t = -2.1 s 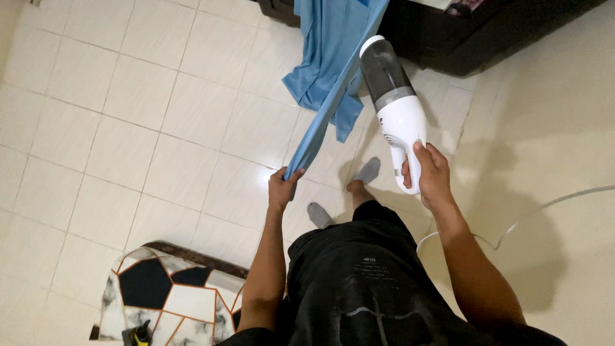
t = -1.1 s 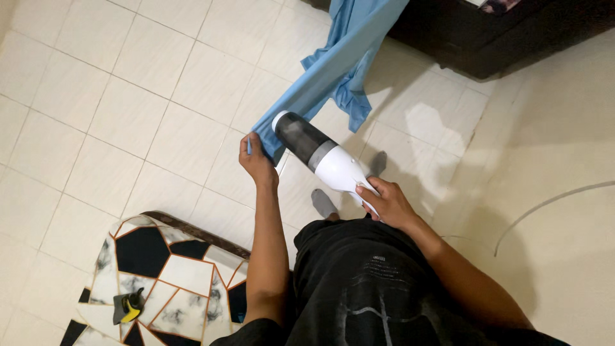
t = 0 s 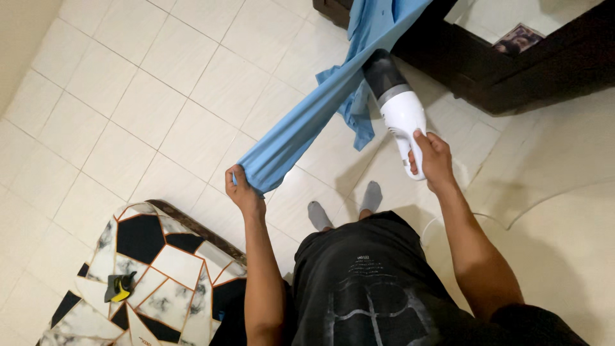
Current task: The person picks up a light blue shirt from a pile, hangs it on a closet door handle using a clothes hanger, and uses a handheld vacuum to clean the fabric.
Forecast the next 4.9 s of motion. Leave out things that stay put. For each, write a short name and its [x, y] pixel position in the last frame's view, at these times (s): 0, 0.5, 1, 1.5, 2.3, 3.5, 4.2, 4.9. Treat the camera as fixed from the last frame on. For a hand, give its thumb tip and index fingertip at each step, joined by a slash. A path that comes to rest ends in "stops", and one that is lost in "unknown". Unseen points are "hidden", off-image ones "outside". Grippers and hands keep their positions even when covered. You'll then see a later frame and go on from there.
white handheld vacuum: [400, 106] [448, 83] [442, 135] [386, 196] [430, 135] [494, 12] outside [398, 22]
light blue shirt: [346, 82] [370, 59] [382, 78] [377, 90] [385, 75] [407, 34] [393, 19] [417, 44]
left hand: [235, 167]/[243, 169] [282, 170]/[279, 168] [357, 203]/[375, 197] [362, 211]/[372, 204] [375, 218]/[387, 211] [405, 115]/[402, 108] [381, 66]/[380, 61] [360, 102]/[358, 99]
right hand: [417, 131]/[413, 146] [462, 111]/[450, 125] [458, 169]/[445, 182] [398, 225]/[391, 234] [433, 162]/[425, 174] [497, 40]/[488, 56] outside/[425, 6] [408, 38]/[410, 54]

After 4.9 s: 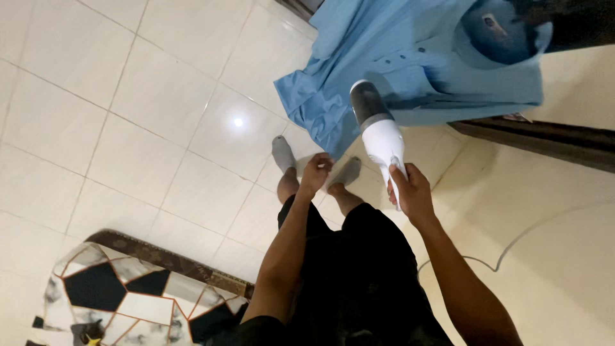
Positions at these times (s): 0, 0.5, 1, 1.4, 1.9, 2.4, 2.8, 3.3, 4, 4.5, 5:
white handheld vacuum: [381, 135] [354, 153] [352, 171] [339, 159] [325, 161] [338, 251] [326, 311] outside outside [283, 304] [355, 230]
light blue shirt: [408, 67] [408, 67] [378, 92] [384, 76] [387, 61] [364, 147] [343, 228] [287, 277] [236, 318] [229, 323] [249, 310]
left hand: [330, 164]/[328, 154] [308, 141]/[305, 143] [311, 104]/[294, 111] [299, 128]/[298, 124] [304, 187]/[297, 176] [293, 233]/[286, 219] [279, 291]/[265, 270] [235, 327]/[226, 304] outside/[182, 329] outside/[170, 331] outside/[163, 344]
right hand: [391, 166]/[392, 179] [363, 177]/[362, 186] [359, 189]/[360, 193] [347, 184]/[345, 192] [335, 196]/[332, 203] [350, 287]/[348, 286] [341, 337]/[339, 336] outside outside [295, 321]/[294, 320] [366, 249]/[360, 249]

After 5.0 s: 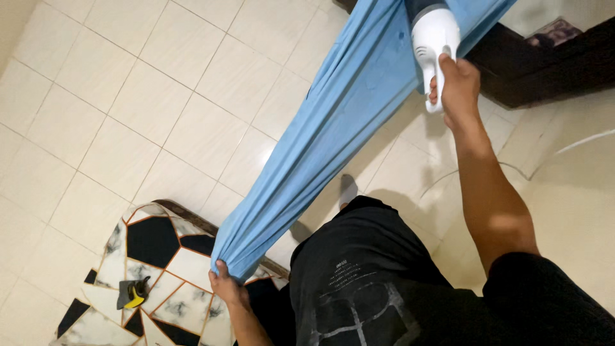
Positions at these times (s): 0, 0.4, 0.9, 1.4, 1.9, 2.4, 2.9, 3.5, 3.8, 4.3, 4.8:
white handheld vacuum: [433, 34] outside [419, 10] [328, 118] [286, 171] [281, 181] [255, 189] [242, 198] [246, 193] [286, 134] [324, 65]
light blue shirt: [336, 115] [357, 86] [354, 91] [314, 119] [321, 112] [319, 124] [311, 92] [323, 102] [307, 113] [312, 100] [305, 91]
left hand: [218, 260]/[220, 258] [217, 267]/[217, 267] [218, 257]/[215, 250] [212, 237]/[214, 226] [209, 205]/[224, 198] [213, 204]/[221, 198] [201, 204]/[209, 193] [217, 199]/[221, 192] [205, 193]/[211, 189] [177, 203]/[186, 204] [161, 212]/[168, 209]
right hand: [444, 55]/[436, 69] outside/[475, 10] [434, 34]/[427, 52] [342, 137]/[344, 150] [295, 188]/[299, 198] [285, 200]/[290, 206] [260, 211]/[273, 211] [250, 220]/[264, 220] [255, 213]/[266, 216] [298, 151]/[304, 162] [341, 80]/[339, 97]

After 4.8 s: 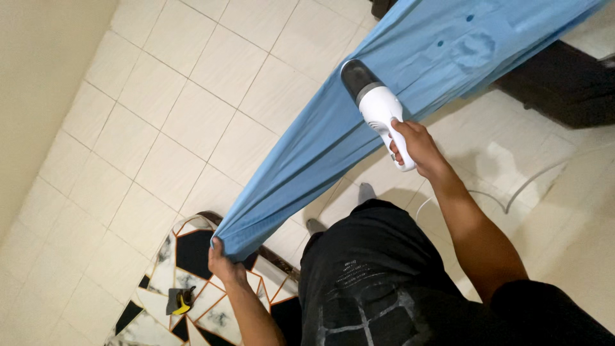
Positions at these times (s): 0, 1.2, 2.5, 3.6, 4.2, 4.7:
white handheld vacuum: [378, 106] [393, 98] [354, 132] [447, 82] [440, 79] [397, 131]
light blue shirt: [351, 120] [345, 112] [326, 117] [368, 98] [387, 91] [367, 121]
left hand: [215, 237]/[220, 233] [199, 209]/[204, 207] [191, 191]/[199, 189] [203, 194]/[204, 193] [281, 204]/[271, 187] [264, 229]/[263, 230]
right hand: [395, 121]/[391, 136] [406, 128]/[399, 139] [365, 161]/[359, 172] [456, 110]/[445, 123] [443, 99]/[438, 114] [402, 148]/[399, 158]

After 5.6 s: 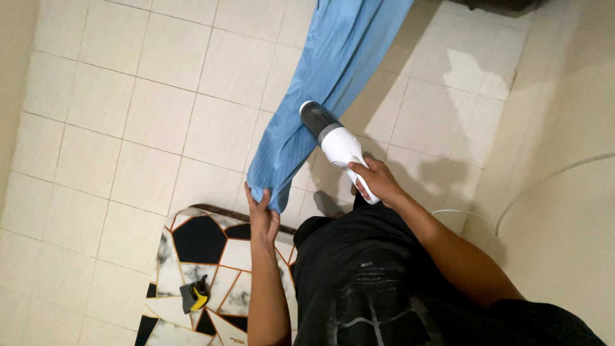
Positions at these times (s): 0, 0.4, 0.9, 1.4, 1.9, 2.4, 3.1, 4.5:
white handheld vacuum: [337, 144] [366, 141] [403, 132] [446, 112] [465, 105] [435, 109] [420, 179] [402, 104]
light blue shirt: [327, 82] [375, 72] [432, 64] [453, 44] [436, 26] [440, 46] [369, 100] [338, 111]
left hand: [265, 191]/[250, 180] [340, 182]/[324, 166] [406, 179]/[390, 161] [392, 199]/[364, 183] [423, 193]/[404, 167] [406, 184]/[402, 171] [352, 188]/[357, 187] [289, 235]/[291, 227]
right hand: [351, 165]/[353, 171] [364, 192]/[375, 176] [407, 193]/[421, 170] [440, 176]/[444, 161] [452, 169]/[454, 152] [423, 171]/[430, 155] [429, 202]/[426, 204] [420, 110]/[414, 127]

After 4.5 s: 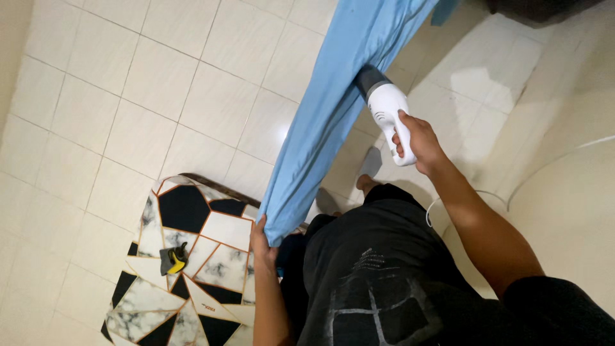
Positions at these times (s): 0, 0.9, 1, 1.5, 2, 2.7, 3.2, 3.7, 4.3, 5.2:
white handheld vacuum: [386, 104] outside outside outside outside outside outside outside outside outside
light blue shirt: [327, 101] [376, 38] [380, 30] outside outside outside outside outside outside outside
left hand: [263, 216]/[268, 209] [265, 181]/[272, 175] [273, 160]/[274, 160] [389, 69]/[376, 60] outside outside outside outside outside outside
right hand: [403, 113]/[395, 129] outside outside [530, 30]/[514, 41] [476, 3]/[463, 17] outside/[453, 4] outside/[456, 4] [469, 8]/[455, 18] outside/[458, 5] outside

